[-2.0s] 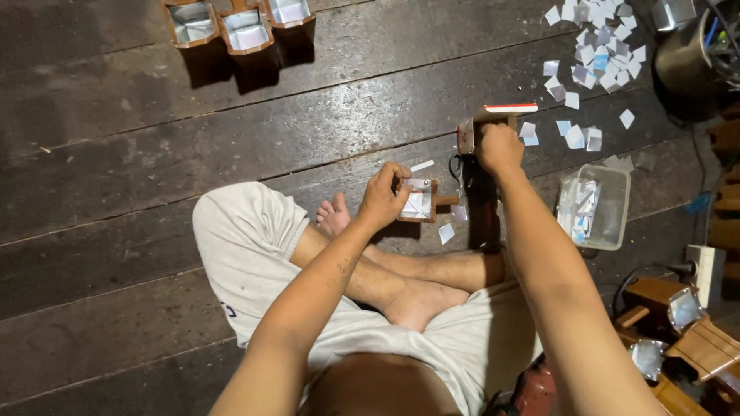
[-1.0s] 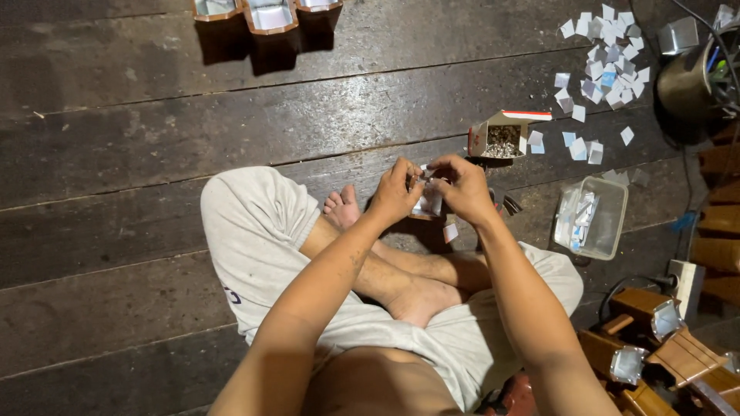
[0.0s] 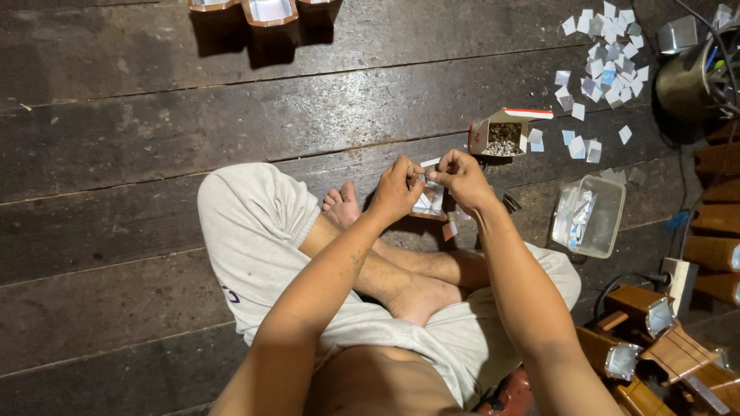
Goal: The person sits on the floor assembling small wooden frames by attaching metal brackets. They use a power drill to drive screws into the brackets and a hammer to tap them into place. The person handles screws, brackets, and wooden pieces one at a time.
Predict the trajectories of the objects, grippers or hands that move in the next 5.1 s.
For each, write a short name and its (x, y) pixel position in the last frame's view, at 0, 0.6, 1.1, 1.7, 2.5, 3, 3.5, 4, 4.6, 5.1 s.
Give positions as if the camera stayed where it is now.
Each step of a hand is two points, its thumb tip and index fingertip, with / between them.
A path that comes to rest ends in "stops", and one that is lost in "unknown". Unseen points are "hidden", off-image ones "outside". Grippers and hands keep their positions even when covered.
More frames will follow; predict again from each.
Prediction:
claw hammer with red and black handle: (497, 200) (497, 200) (497, 200) (512, 208) (442, 211) (444, 209) (530, 208) (508, 203) stops
left hand: (421, 183)/(410, 177) (421, 183)/(409, 178) (421, 183)/(410, 182) (420, 183)/(410, 184) (418, 183)/(409, 181) (419, 183)/(410, 180) (426, 192)/(414, 170) (426, 187)/(431, 169) (418, 196)/(410, 175) (423, 196)/(423, 177)
right hand: (427, 177)/(437, 168) (425, 176)/(438, 169) (437, 174)/(452, 165) (490, 222)/(510, 201) (434, 225)/(450, 200) (439, 228)/(448, 201) (509, 211)/(541, 193) (479, 208)/(490, 193) (435, 199)/(434, 197) (450, 194)/(445, 182)

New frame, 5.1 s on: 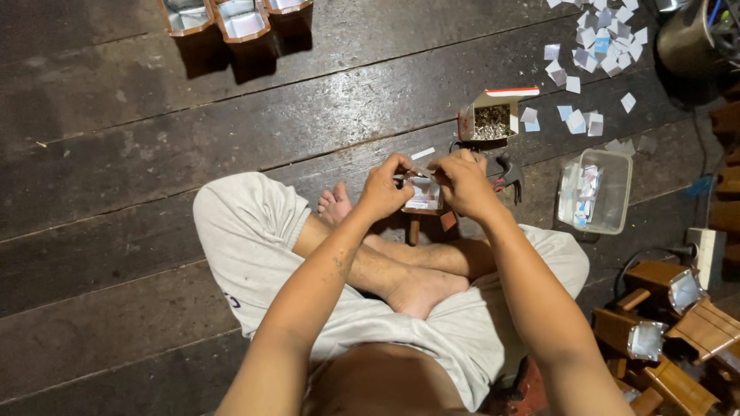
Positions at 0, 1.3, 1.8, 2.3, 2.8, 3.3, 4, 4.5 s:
red corded power drill: (528, 388) (528, 388) (528, 388) (528, 388) (528, 388) (528, 388) (526, 306) (524, 212)
left hand: (410, 187)/(408, 168) (421, 179)/(426, 160) (425, 181)/(431, 160) (425, 180)/(430, 163) (424, 182)/(431, 169) (426, 182)/(430, 176) (423, 182)/(429, 167) (422, 180)/(428, 175)
right hand: (439, 183)/(432, 171) (432, 180)/(434, 176) (432, 180)/(434, 174) (432, 179)/(433, 173) (523, 234)/(535, 221) (533, 387)/(552, 412) unknown

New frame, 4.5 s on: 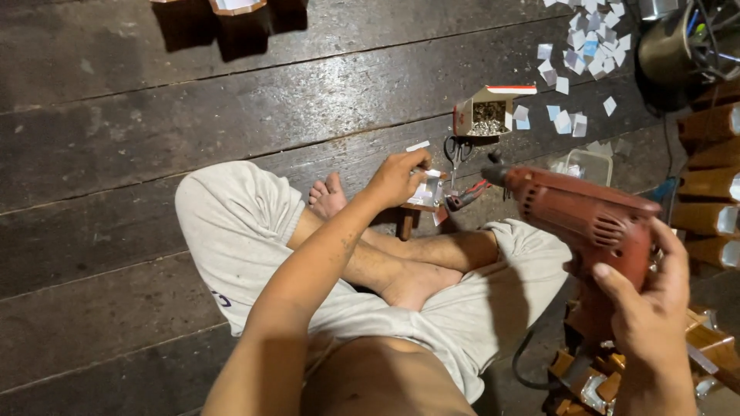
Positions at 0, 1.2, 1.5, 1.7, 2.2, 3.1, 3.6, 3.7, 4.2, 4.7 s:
red corded power drill: (584, 220) (501, 174) (499, 174) (495, 170) (485, 166) (507, 184) (504, 183) (505, 182) (502, 185) (497, 181)
right hand: (602, 271)/(652, 220) (544, 234)/(573, 177) (536, 227)/(562, 175) (535, 221)/(560, 169) (526, 223)/(552, 167) (542, 234)/(573, 175) (526, 232)/(558, 178) (526, 232)/(558, 178) (524, 231)/(555, 181) (516, 229)/(546, 187)

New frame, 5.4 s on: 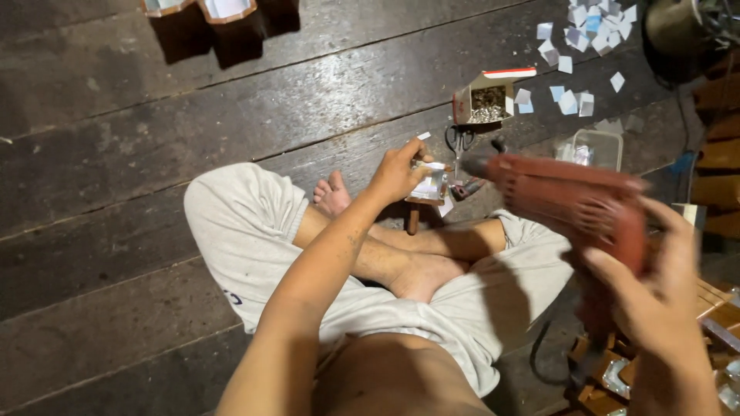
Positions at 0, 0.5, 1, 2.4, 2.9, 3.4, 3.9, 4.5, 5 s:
red corded power drill: (571, 206) (616, 353) (535, 349) stops
small metal screw: hidden hidden hidden hidden (487, 107) (440, 164) stops
right hand: (590, 258)/(638, 204) (604, 376)/(591, 353) (566, 340)/(582, 343) (480, 107)/(480, 107) (488, 111)/(493, 109) (441, 165)/(441, 161) stops

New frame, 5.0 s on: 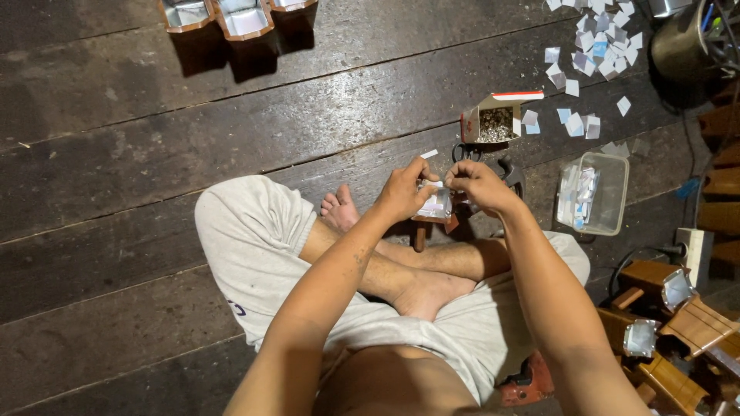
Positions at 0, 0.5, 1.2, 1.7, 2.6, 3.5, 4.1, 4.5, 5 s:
claw hammer with red and black handle: (504, 185) (506, 194) (509, 208) (473, 212) (474, 202) (505, 192) stops
left hand: (434, 191)/(426, 178) (434, 192)/(426, 180) (434, 189)/(424, 181) (434, 190)/(422, 183) (433, 185)/(423, 180) (424, 188)/(419, 177) (422, 187)/(415, 185) stops
right hand: (447, 182)/(447, 184) (464, 177)/(476, 174) (493, 218)/(521, 189) (469, 230)/(477, 208) (462, 232)/(468, 203) (494, 128)/(493, 118) (486, 125)/(483, 124) (486, 129)/(483, 130) (491, 129)/(494, 126)

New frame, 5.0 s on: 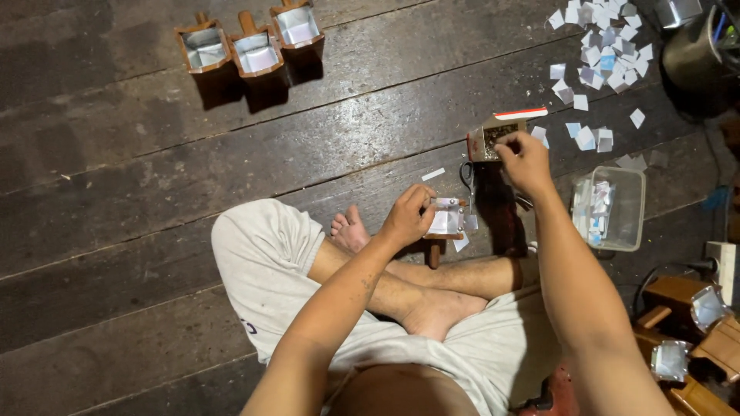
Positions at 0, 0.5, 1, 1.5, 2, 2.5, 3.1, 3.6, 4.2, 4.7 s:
claw hammer with red and black handle: (516, 210) (516, 210) (516, 210) (516, 210) (516, 210) (521, 213) (473, 234) (462, 227) (520, 215) (500, 204)
small metal screw: (497, 144) (445, 204) (437, 198) (438, 198) (434, 200) (437, 199) hidden hidden hidden hidden
left hand: (433, 204)/(424, 209) (433, 203)/(423, 206) (433, 203)/(420, 205) (433, 203)/(421, 206) (434, 204)/(422, 205) (431, 207)/(422, 203) (433, 207)/(423, 203) (434, 207)/(422, 202) (438, 202)/(433, 184) (436, 212)/(435, 189)
right hand: (496, 147)/(499, 143) (446, 205)/(446, 200) (441, 201)/(441, 199) (440, 200)/(439, 199) (451, 197)/(464, 193) (497, 235)/(515, 213) (460, 248)/(468, 234) (459, 246)/(467, 231) (502, 220)/(525, 196) (468, 211)/(475, 199)

